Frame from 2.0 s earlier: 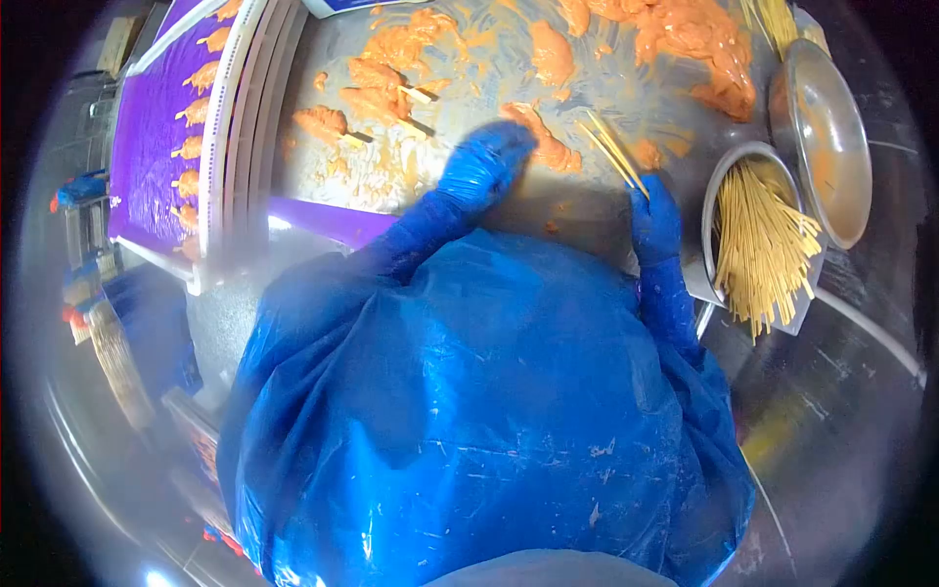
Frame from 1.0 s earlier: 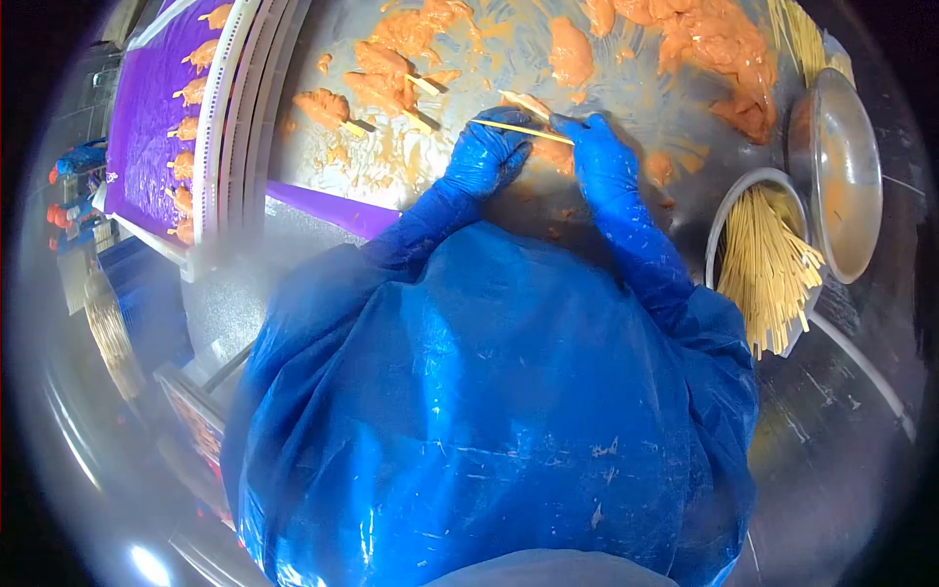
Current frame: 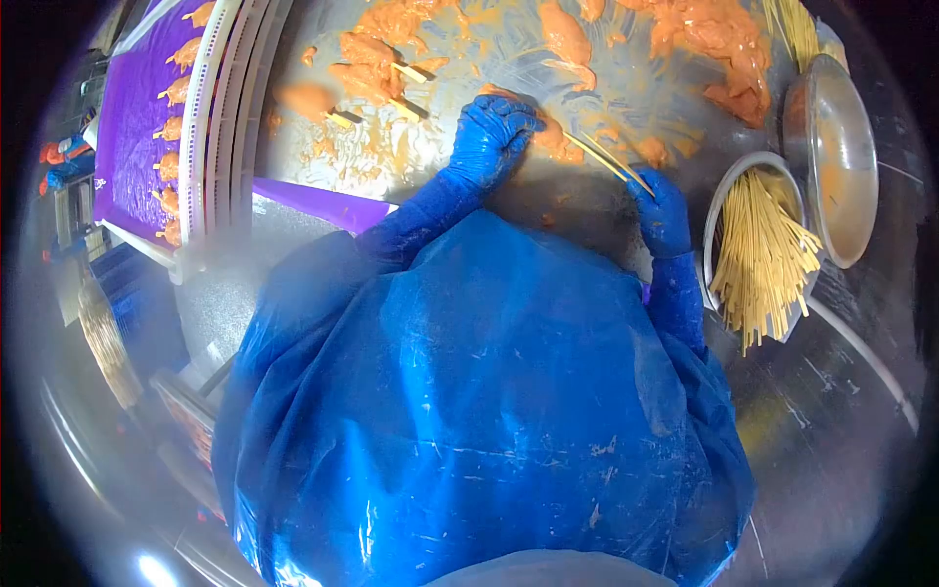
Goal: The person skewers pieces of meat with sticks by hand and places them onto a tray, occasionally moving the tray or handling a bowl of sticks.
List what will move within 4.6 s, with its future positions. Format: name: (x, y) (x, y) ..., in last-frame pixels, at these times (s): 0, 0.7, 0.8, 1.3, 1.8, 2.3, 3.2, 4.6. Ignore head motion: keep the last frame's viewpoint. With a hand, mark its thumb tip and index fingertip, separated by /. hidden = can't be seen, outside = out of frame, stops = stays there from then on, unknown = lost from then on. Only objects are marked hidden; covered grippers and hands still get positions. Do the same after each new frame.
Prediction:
marinated chicken piece: (549, 138) (545, 139) (544, 139) (526, 122) (538, 130) (539, 131) (532, 129) (529, 118)
few bamboo skewers: (610, 163) (602, 163) (601, 162) (601, 159) (598, 156) (588, 151) (577, 138) (557, 118)
left hand: (530, 133)/(542, 125) (532, 136)/(544, 126) (532, 137)/(544, 127) (483, 107)/(487, 87) (514, 122)/(521, 107) (521, 126)/(530, 113) (512, 121)/(517, 107) (506, 116)/(509, 103)
right hand: (631, 181)/(631, 176) (624, 181)/(622, 177) (623, 180)/(620, 176) (614, 175)/(616, 170) (612, 173)/(613, 173) (606, 173)/(602, 168) (593, 160)/(590, 159) (569, 144)/(569, 143)

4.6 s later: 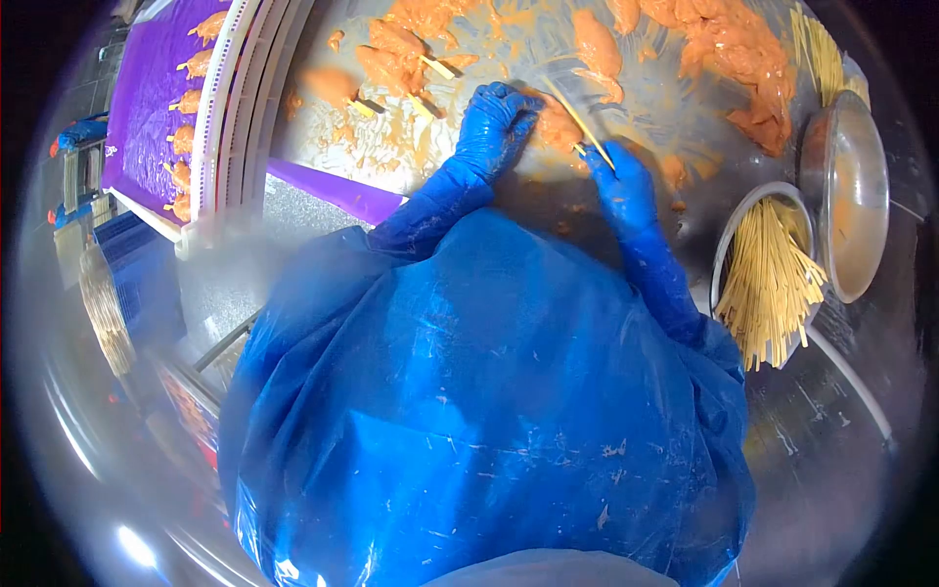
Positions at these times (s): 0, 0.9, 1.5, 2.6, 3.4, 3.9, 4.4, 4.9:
marinated chicken piece: (555, 125) (542, 110) (572, 146) (567, 145) (553, 141) (549, 148) stops
few bamboo skewers: (582, 128) (612, 135) (609, 134) (609, 135) (615, 142) (614, 143) (625, 143) (633, 145)
left hand: (532, 120)/(536, 107) (582, 189)/(603, 134) (571, 168)/(578, 105) (534, 138)/(555, 101) (515, 129)/(510, 123) (496, 142)/(499, 133) stops
right hand: (592, 155)/(592, 153) (611, 176)/(611, 179) (609, 173)/(612, 176) (608, 174)/(610, 177) (615, 181)/(617, 184) stops

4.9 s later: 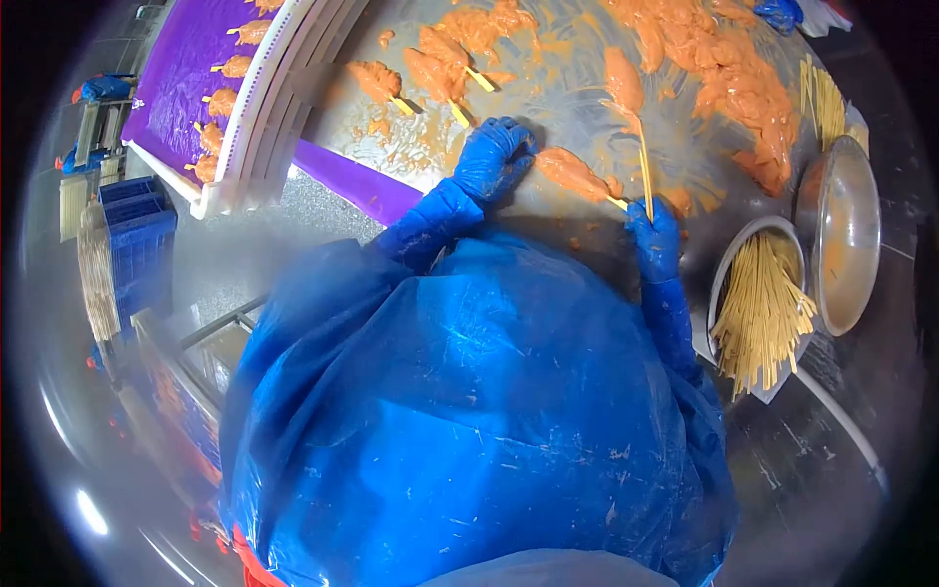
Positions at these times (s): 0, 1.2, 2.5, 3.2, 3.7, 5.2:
marinated chicken piece: (569, 173) (358, 107) stops
marinated chicken piece: (624, 82) (624, 82) (562, 130) (575, 136) (580, 141) (570, 136)
few bamboo skewers: (646, 175) (539, 104) (662, 205) (657, 201) (655, 195) (630, 167)
left hand: (529, 160)/(527, 149) (435, 131)/(423, 103) (535, 135)/(546, 119) (569, 146)/(581, 134) (573, 151)/(585, 137) (557, 129)/(564, 114)
right hand: (630, 206)/(632, 210) (542, 135)/(534, 142) (651, 215)/(652, 215) (639, 212)/(640, 215) (638, 206)/(638, 207) (618, 180)/(619, 187)

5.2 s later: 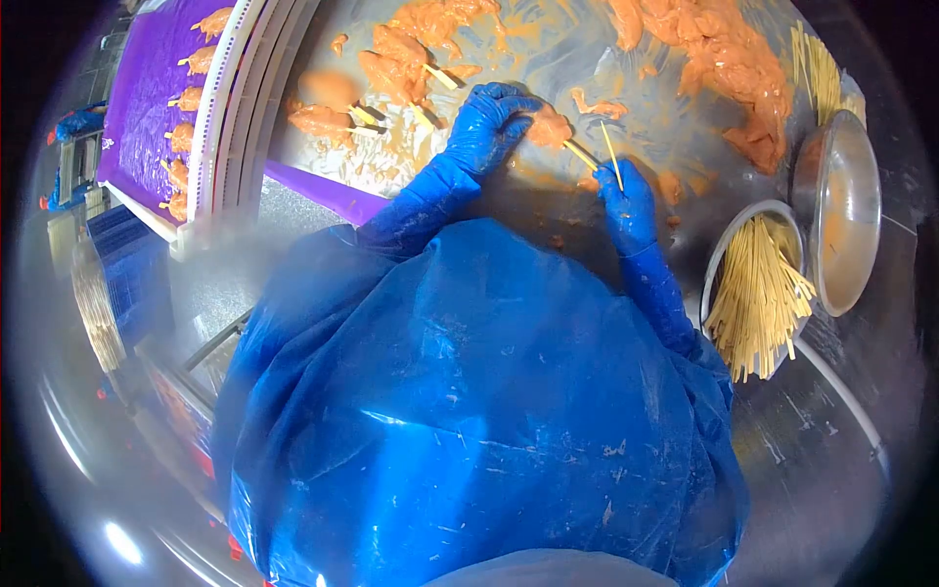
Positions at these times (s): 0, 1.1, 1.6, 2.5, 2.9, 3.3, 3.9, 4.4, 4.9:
marinated chicken piece: (544, 126) (539, 121) (549, 122) (554, 134) (542, 125) (525, 112) (541, 126) (546, 131) (546, 134)
few bamboo skewers: (612, 156) (599, 143) (589, 132) (625, 150) (622, 147) (615, 140) stops
left hand: (528, 123)/(535, 106) (516, 110)/(520, 99) (542, 125)/(547, 91) (556, 159)/(556, 99) (568, 173)/(579, 114) (571, 174)/(583, 119) (519, 124)/(537, 111) (524, 128)/(546, 120) (529, 131)/(549, 123)
right hand: (599, 170)/(601, 177) (587, 161)/(590, 167) (584, 151)/(584, 159) (604, 175)/(600, 175) (602, 173)/(600, 175) (598, 167)/(596, 169) stops

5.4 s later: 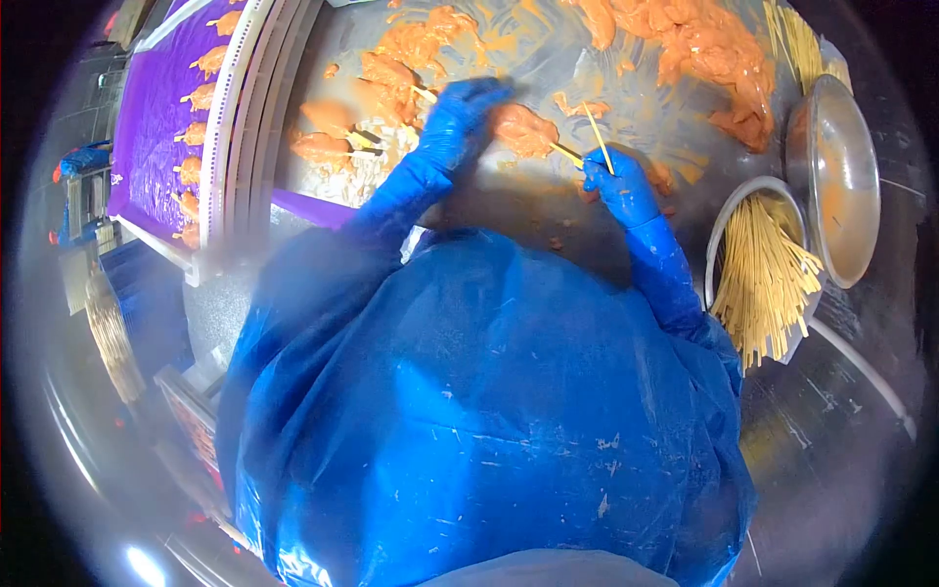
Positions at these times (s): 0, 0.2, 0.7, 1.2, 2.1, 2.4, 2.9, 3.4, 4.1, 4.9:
marinated chicken piece: (524, 129) (521, 125) (525, 134) (537, 138) (532, 160) (505, 151) (542, 162) (549, 164) (527, 158) (530, 149)
few bamboo skewers: (599, 138) (601, 138) (604, 138) (603, 137) (602, 148) (602, 145) (602, 148) (601, 150) (595, 151) (615, 151)
left hand: (503, 126)/(528, 109) (503, 151)/(509, 129) (543, 168)/(544, 117) (547, 165)/(543, 107) (549, 196)/(551, 140) (562, 206)/(581, 153) (538, 169)/(543, 153) (543, 171)/(553, 157) (473, 166)/(485, 134) (495, 176)/(490, 130)

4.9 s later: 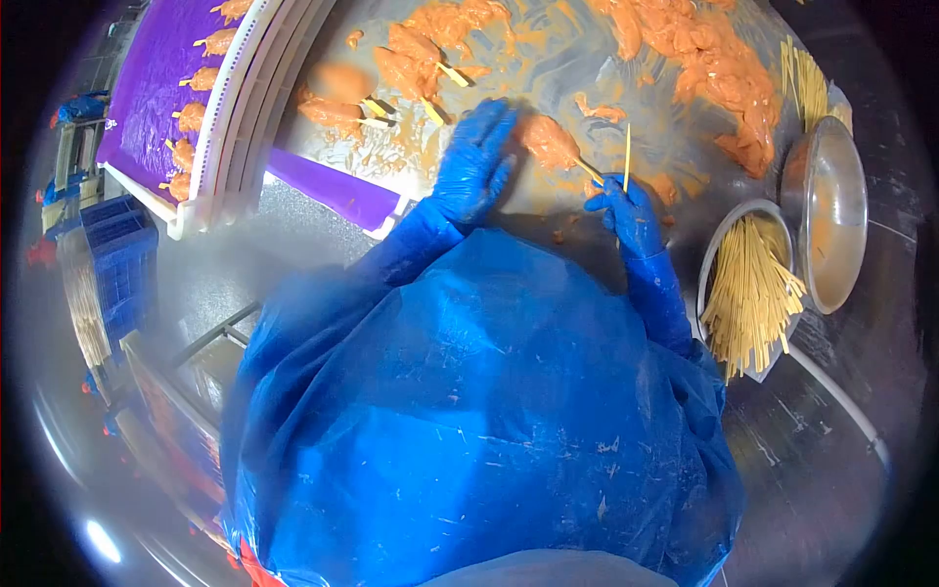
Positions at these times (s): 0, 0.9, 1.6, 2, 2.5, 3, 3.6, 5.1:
marinated chicken piece: (329, 113) (329, 113) (329, 113) (329, 113) (329, 113) (329, 113) (329, 113) (222, 101)
marinated chicken piece: (547, 141) (534, 137) (470, 99) (347, 84) (109, 136) (125, 186) (140, 170) (106, 200)
few bamboo skewers: (628, 156) (619, 159) (583, 154) (481, 129) (144, 90) (128, 157) outside (378, 15)
chicken skewer: (345, 82) (345, 82) (345, 82) (345, 82) (345, 82) (345, 82) (345, 82) (329, 16)
left hand: (514, 161)/(516, 115) (571, 213)/(598, 168) (481, 121)/(494, 96) (364, 132)/(382, 84) (132, 292)/(136, 254) (126, 317)/(128, 289) (138, 173)/(139, 145) (251, 127)/(266, 135)
right hand: (605, 179)/(593, 183) (605, 181)/(605, 183) (541, 178)/(534, 180) (427, 167)/(428, 165) (147, 134)/(159, 125) (137, 172)/(147, 168) (288, 11)/(301, 15) (349, 65)/(355, 61)

